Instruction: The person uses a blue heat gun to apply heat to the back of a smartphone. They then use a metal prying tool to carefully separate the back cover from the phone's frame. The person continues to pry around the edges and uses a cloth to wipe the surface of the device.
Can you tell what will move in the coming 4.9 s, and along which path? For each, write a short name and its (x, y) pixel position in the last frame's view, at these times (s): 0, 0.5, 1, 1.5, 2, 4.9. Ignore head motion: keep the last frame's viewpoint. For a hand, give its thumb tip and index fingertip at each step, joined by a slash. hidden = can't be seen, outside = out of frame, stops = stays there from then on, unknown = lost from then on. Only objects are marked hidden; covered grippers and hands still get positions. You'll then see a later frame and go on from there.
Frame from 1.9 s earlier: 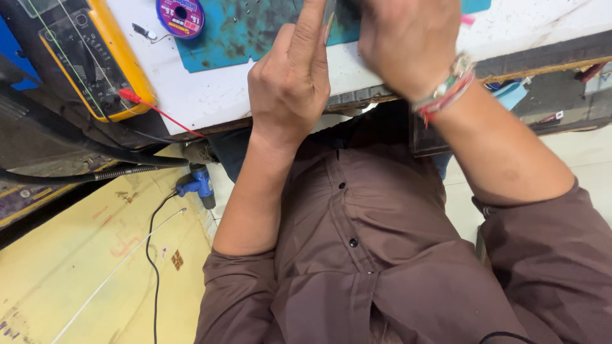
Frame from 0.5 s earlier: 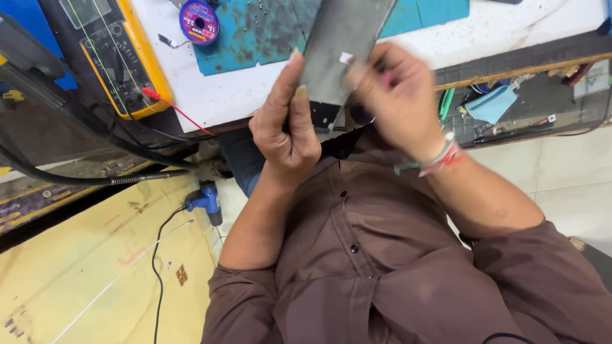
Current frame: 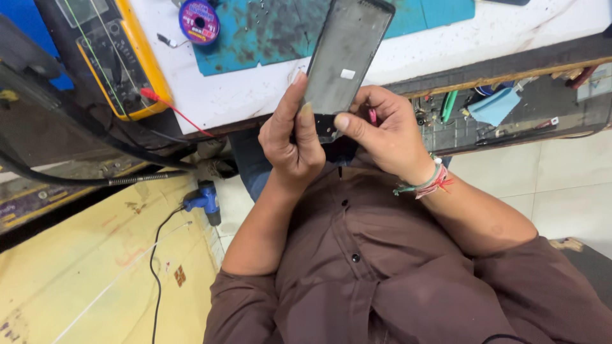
grey smartphone body: (344, 59) (326, 61) (304, 20) (313, 1) (315, 1) (312, 17)
pink-handled metal prying tool: (372, 116) outside (481, 44) (466, 6) outside hidden
left hand: (305, 107)/(297, 79) (322, 74)/(277, 26) (290, 41)/(275, 4) (304, 39)/outside (308, 39)/outside (304, 32)/outside
right hand: (341, 123)/(340, 114) (398, 25)/(375, 20) (400, 12)/outside unknown

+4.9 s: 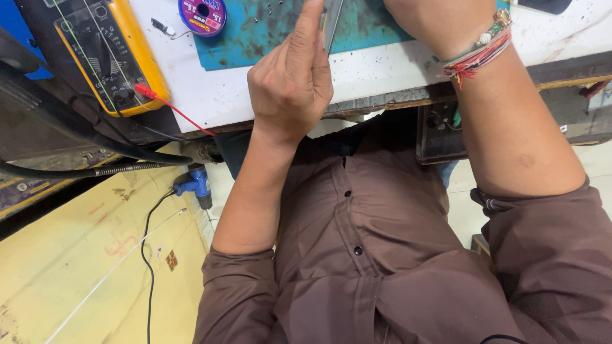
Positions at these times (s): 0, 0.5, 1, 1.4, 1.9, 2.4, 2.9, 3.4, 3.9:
grey smartphone body: (331, 17) (331, 19) (329, 18) (333, 6) outside (328, 3) (334, 1) (324, 3) (321, 20)
pink-handled metal prying tool: hidden hidden (471, 31) (447, 84) (456, 104) outside (431, 108) hidden hidden
left hand: (319, 32)/outside (319, 35)/outside (317, 36)/outside (317, 37)/outside (311, 32)/outside (310, 29)/outside (315, 37)/outside (301, 36)/outside (313, 85)/(280, 36)

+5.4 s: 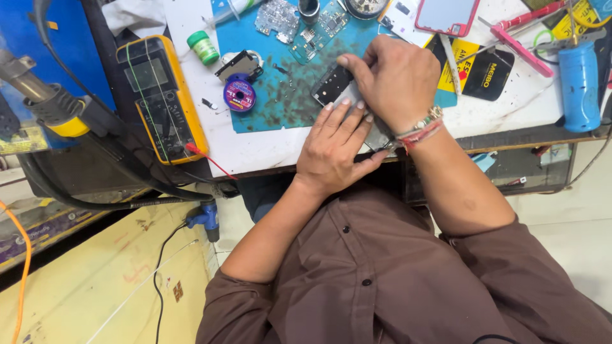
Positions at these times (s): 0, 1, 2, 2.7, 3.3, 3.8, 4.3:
grey smartphone body: (352, 105) (357, 111) (365, 110) stops
small dirty wiping cloth: hidden hidden hidden hidden hidden outside (398, 138)
left hand: (383, 152)/(368, 116) (383, 164)/(367, 120) (342, 169)/(335, 151) (349, 145)/(344, 129) (330, 203)/(329, 190) (367, 180)/(362, 166) (391, 160)/(380, 127)
right hand: (341, 59)/(371, 66) (389, 109)/(404, 112) (402, 126)/(411, 124) (411, 103)/(421, 99) outside outside (400, 138)/(402, 126)

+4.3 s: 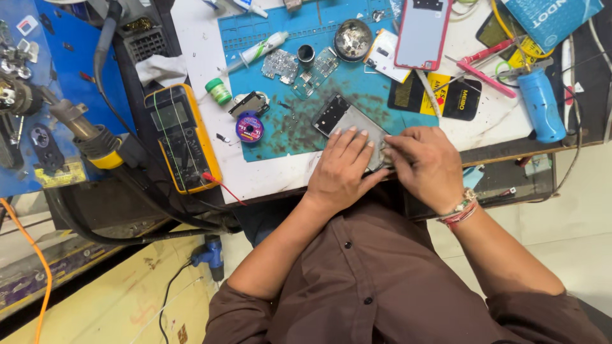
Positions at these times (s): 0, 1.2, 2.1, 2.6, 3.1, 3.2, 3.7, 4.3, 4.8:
grey smartphone body: (354, 129) (351, 122) (356, 123) (354, 122) (367, 134) (375, 130) (362, 119) (353, 122) (352, 124)
small dirty wiping cloth: (386, 151) (377, 128) (396, 146) (389, 144) (429, 160) (429, 159) (423, 149) (379, 135) (361, 100)
left hand: (383, 172)/(370, 143) (386, 164)/(372, 137) (385, 165)/(370, 138) (383, 165)/(367, 139) (374, 171)/(397, 113) (382, 167)/(400, 110) (380, 144)/(369, 91) (368, 142)/(355, 91) (369, 146)/(356, 100)
right hand: (389, 151)/(389, 139) (373, 119)/(380, 117) (393, 133)/(400, 133) (391, 135)/(399, 134) (442, 153)/(442, 150) (443, 152)/(442, 150) (434, 143)/(434, 140) (384, 129)/(389, 129) (364, 92)/(372, 96)

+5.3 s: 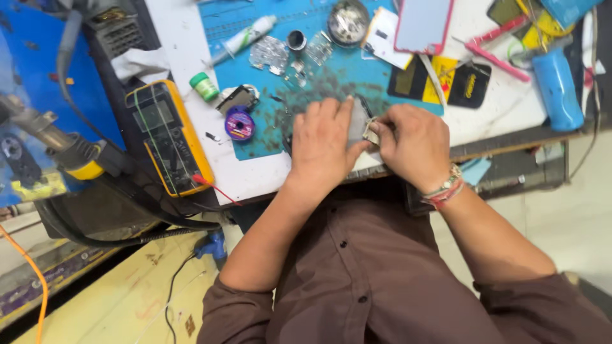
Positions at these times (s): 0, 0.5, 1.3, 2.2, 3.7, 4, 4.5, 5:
grey smartphone body: (346, 122) (345, 128) (346, 125) (362, 113) (342, 109) (346, 108) (348, 108) (350, 106)
pink-handled metal prying tool: (495, 61) (495, 61) (495, 61) (466, 51) hidden hidden hidden (398, 100)
small dirty wiping cloth: (371, 133) (358, 109) (467, 83) hidden hidden hidden hidden hidden
left hand: (364, 142)/(348, 89) (364, 148)/(347, 98) (367, 146)/(343, 95) (329, 153)/(301, 117) (327, 138)/(308, 109) stops
right hand: (375, 126)/(383, 126) (363, 99)/(371, 101) (494, 106)/(493, 87) (478, 67)/(479, 55) (322, 105)/(321, 100) (323, 106)/(322, 101) (321, 102)/(320, 96) (321, 96)/(321, 92)

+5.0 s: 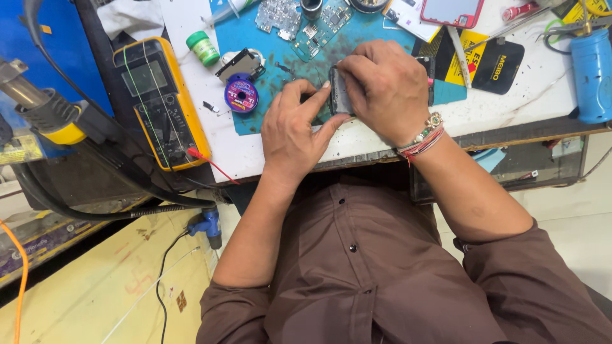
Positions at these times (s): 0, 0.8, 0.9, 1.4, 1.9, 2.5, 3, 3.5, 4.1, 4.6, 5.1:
pink-handled metal prying tool: (429, 82) (426, 88) (429, 91) (425, 91) (422, 87) (421, 92) (445, 95) (435, 90) (424, 84) (420, 79) hidden
right hand: (344, 72)/(345, 67) (351, 120)/(344, 112) (350, 99)/(345, 92) (342, 73)/(343, 68) (346, 77)/(341, 74) (343, 115)/(337, 104) (362, 106)/(360, 100) (353, 112)/(346, 103) (348, 74)/(340, 72) (348, 120)/(340, 108) (359, 125)/(357, 117)

